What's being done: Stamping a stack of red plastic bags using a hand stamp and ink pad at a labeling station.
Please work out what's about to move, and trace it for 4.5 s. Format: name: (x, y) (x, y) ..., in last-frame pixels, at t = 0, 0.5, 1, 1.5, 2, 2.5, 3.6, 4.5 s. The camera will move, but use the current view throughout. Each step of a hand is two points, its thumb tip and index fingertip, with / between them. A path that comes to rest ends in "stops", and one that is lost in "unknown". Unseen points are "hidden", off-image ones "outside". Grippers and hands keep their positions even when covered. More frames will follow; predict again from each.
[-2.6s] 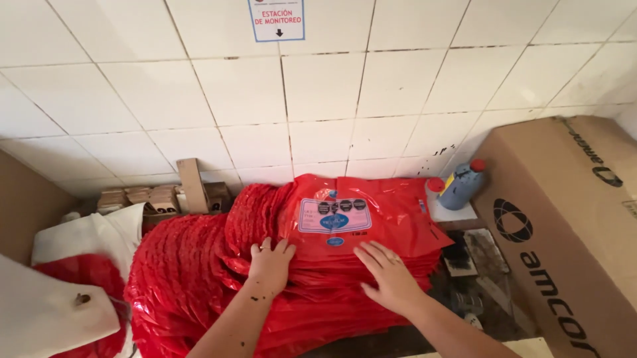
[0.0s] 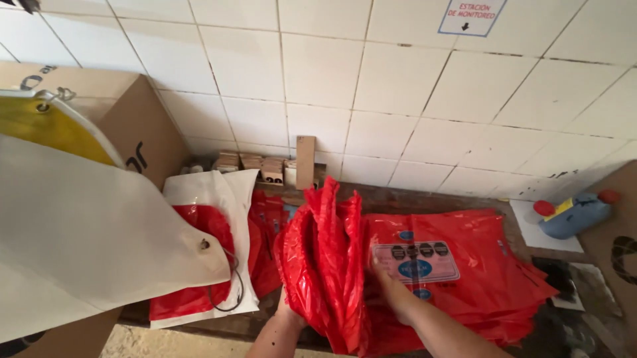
stack of red plastic bags: (373, 271) (332, 255) (389, 274) (399, 272) (390, 276) (398, 275) (408, 264) (432, 261)
right hand: (374, 254)/(346, 271) (375, 305)/(364, 305) (452, 301)/(449, 297) (343, 292)/(328, 278) (314, 326)/(312, 297) (330, 313)/(329, 294) (340, 304)/(331, 278) (445, 237)/(444, 221)

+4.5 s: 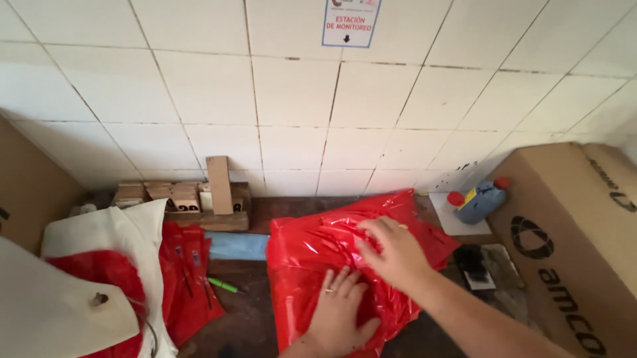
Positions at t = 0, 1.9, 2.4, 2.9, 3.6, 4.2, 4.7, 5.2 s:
stack of red plastic bags: (348, 273) (368, 235) (317, 227) (208, 210) outside outside outside outside
left hand: (378, 321)/(367, 285) (301, 278)/(305, 290) unknown
right hand: (357, 247)/(356, 231) (376, 265)/(396, 214) unknown

